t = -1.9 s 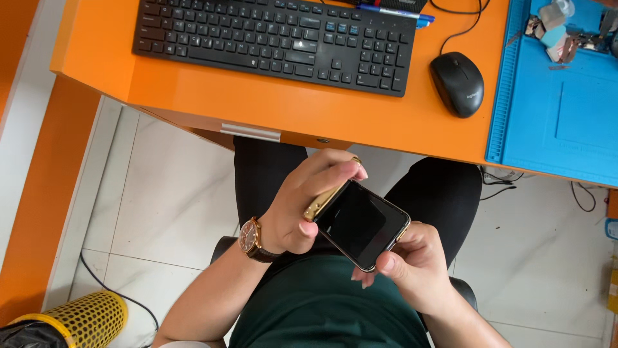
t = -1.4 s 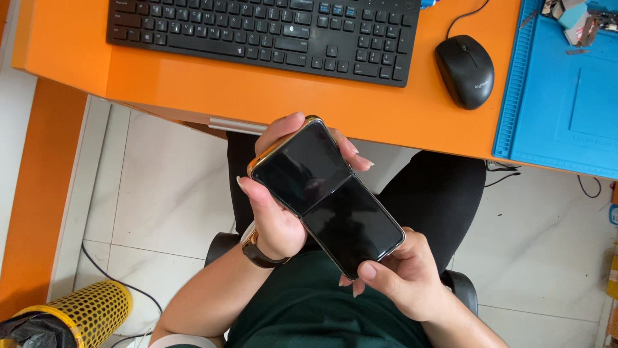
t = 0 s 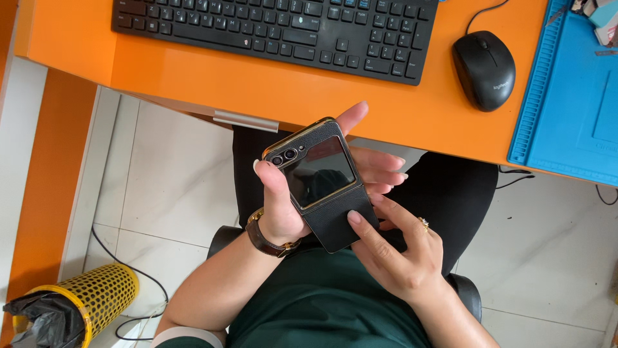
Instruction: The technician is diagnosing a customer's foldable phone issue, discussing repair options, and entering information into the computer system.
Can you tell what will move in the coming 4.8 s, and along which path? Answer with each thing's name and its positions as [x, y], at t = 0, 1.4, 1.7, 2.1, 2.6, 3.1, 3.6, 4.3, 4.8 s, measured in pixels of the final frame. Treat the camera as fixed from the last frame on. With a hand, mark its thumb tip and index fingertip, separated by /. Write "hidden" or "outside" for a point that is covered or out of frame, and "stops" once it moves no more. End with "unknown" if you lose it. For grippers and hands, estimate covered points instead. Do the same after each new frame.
foldable flip phone: [326, 191] [341, 201] [342, 201] [345, 200] [349, 201] [350, 201] [353, 192] [356, 189] [359, 189]
solid black phone case half: [343, 218] [347, 235] [348, 235] [351, 237] [354, 237] [356, 237] [363, 219] [374, 227] [380, 224]
gold-rimmed phone case half with window: [311, 164] [334, 178] [335, 177] [339, 176] [345, 177] [346, 178] [338, 165] [348, 168] [350, 168]
left hand: [256, 177]/[362, 113] [290, 172]/[391, 163] [286, 161]/[387, 162] [290, 149]/[381, 163] [295, 148]/[384, 165] [295, 150]/[384, 167] [323, 170]/[356, 119] [392, 197]/[366, 121] [388, 193]/[366, 132]
right hand: [361, 231]/[355, 222] [371, 234]/[385, 211] [373, 237]/[386, 213] [376, 239]/[397, 212] [379, 240]/[396, 221] [382, 240]/[401, 223] [370, 255]/[387, 183] [355, 238]/[362, 185] [367, 232]/[369, 182]

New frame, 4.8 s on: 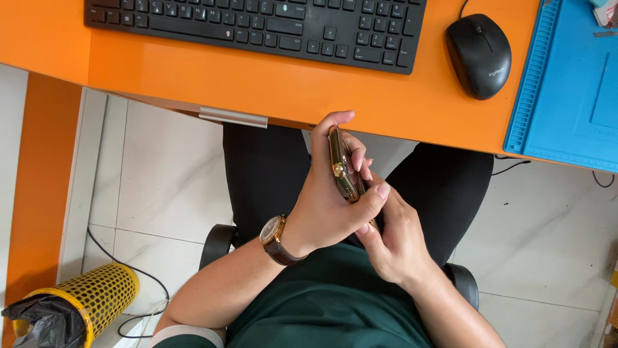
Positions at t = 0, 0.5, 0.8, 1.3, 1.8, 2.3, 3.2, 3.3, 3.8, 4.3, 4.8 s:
foldable flip phone: [351, 186] [323, 188] [320, 197] [320, 191] [383, 187] [366, 237] [350, 261] [352, 264] [347, 276] [348, 279] [346, 266]
solid black phone case half: [375, 220] [436, 199] [454, 184] [589, 120] [570, 130] stops
gold-rimmed phone case half with window: [342, 164] [302, 161] [308, 161] [316, 159] [397, 168] [403, 249] [365, 259] [369, 263] [363, 285] [366, 290] [366, 273]
left hand: [381, 189]/[357, 126] [335, 184]/[325, 112] [306, 171]/[346, 100] [309, 172]/[354, 105] [375, 181]/[367, 119] [354, 239]/[348, 235] [319, 245]/[322, 257] [332, 253]/[334, 258] [330, 297]/[343, 281] [331, 303]/[340, 287] [329, 262]/[336, 262]
right hand: [361, 230]/[363, 177] [454, 231]/[420, 160] [466, 211]/[460, 137] [549, 119]/outside [389, 198]/[391, 212] [456, 235]/[372, 230] [364, 270]/[335, 247] [362, 286]/[339, 241] [359, 279]/[353, 257] [363, 284]/[354, 261] [346, 304]/[345, 249]

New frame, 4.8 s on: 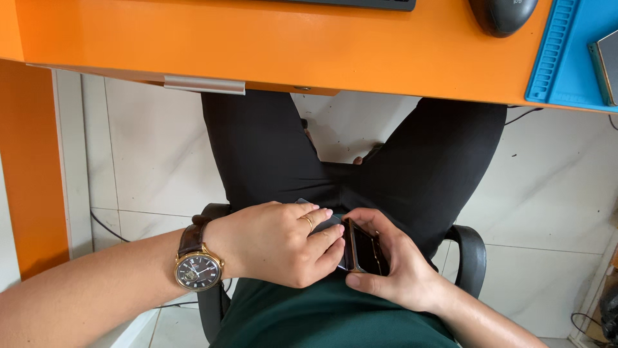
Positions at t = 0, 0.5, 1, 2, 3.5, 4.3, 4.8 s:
foldable flip phone: [346, 245] [350, 242] [331, 230] [333, 241] [334, 168] [354, 46] [363, 69]
solid black phone case half: [606, 68] [606, 68] [606, 68] [606, 68] [606, 68] outside hidden
gold-rimmed phone case half with window: [368, 249] [368, 241] [360, 208] [363, 225] outside outside hidden
left hand: [326, 243]/[334, 242] [333, 230]/[321, 239] [316, 226]/[322, 227] [317, 243]/[326, 241] [329, 194]/[335, 152] [358, 99]/[352, 42] [366, 114]/[345, 46]
right hand: [347, 284]/[345, 224] [366, 264]/[343, 228] [396, 220]/[371, 209] [400, 237]/[372, 228] outside outside unknown

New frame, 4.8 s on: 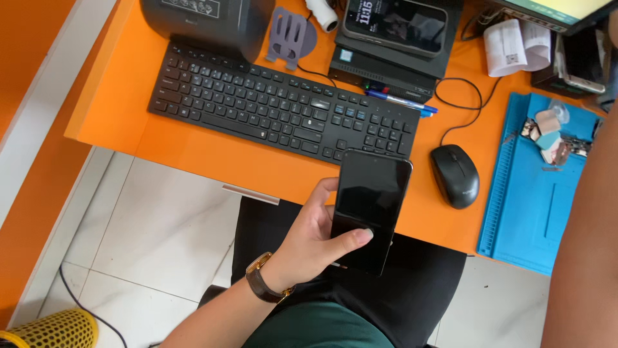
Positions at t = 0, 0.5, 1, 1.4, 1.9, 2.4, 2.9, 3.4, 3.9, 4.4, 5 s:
foldable flip phone: [368, 211] [355, 214] [358, 259] [345, 289] [353, 298] [372, 320] [378, 314] [380, 319] [382, 324] [381, 318] [371, 306]
left hand: [367, 240]/[358, 193] [354, 221]/[350, 198] [376, 256]/[367, 206] [316, 264]/[355, 208] [316, 282]/[353, 225] [338, 335]/[390, 303] outside/[380, 325] outside/[386, 331] outside/[392, 336] outside/[386, 311] [327, 298]/[374, 265]

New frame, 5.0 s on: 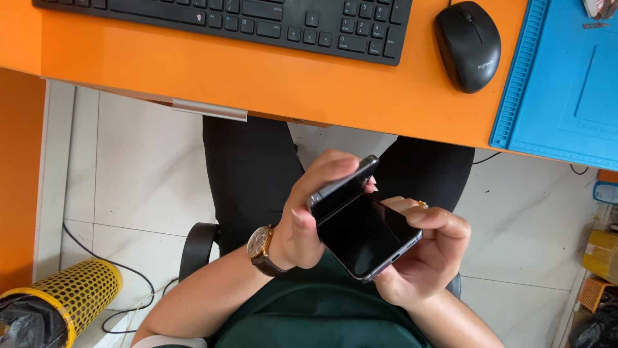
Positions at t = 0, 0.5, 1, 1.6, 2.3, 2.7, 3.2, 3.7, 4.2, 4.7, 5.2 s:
foldable flip phone: [357, 220] [335, 200] [348, 211] [342, 200] [341, 204] [363, 199] outside outside outside [601, 112] [611, 113]
left hand: [298, 217]/[358, 171] [285, 150]/[339, 121] [304, 191]/[356, 148] [300, 149]/[347, 119] [301, 149]/[353, 125] [322, 210]/[341, 130] [307, 118]/[286, 39] [310, 110]/[283, 35] [315, 107]/[287, 39] [312, 105]/[291, 45] [272, 64]/[246, 5]
right hand: [377, 270]/[417, 232] [385, 293]/[394, 255] [401, 210]/[339, 223] [356, 243]/[353, 263] [356, 255]/[366, 262] [382, 212]/[358, 189] outside outside outside [617, 94]/outside [449, 44]/outside

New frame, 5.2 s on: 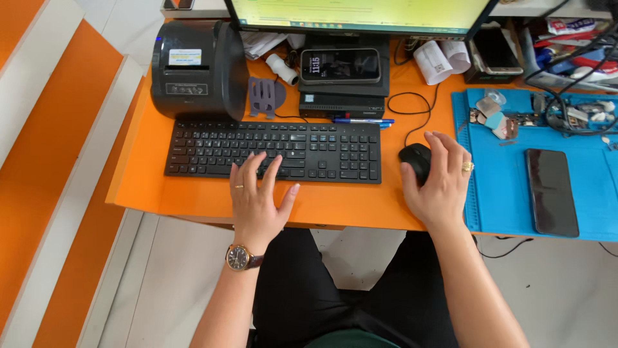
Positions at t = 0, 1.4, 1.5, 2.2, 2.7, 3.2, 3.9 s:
left hand: [298, 191]/[282, 162] [285, 186]/[272, 162] [285, 187]/[273, 163] [285, 188]/[273, 166] [283, 188]/[272, 166] [226, 167]/[188, 139] [229, 169]/[214, 153]
right hand: [405, 167]/[426, 138] [408, 182]/[415, 159] [409, 182]/[419, 156] [406, 179]/[412, 157] [400, 183]/[410, 157] [280, 175]/[302, 140] [244, 203]/[252, 181]

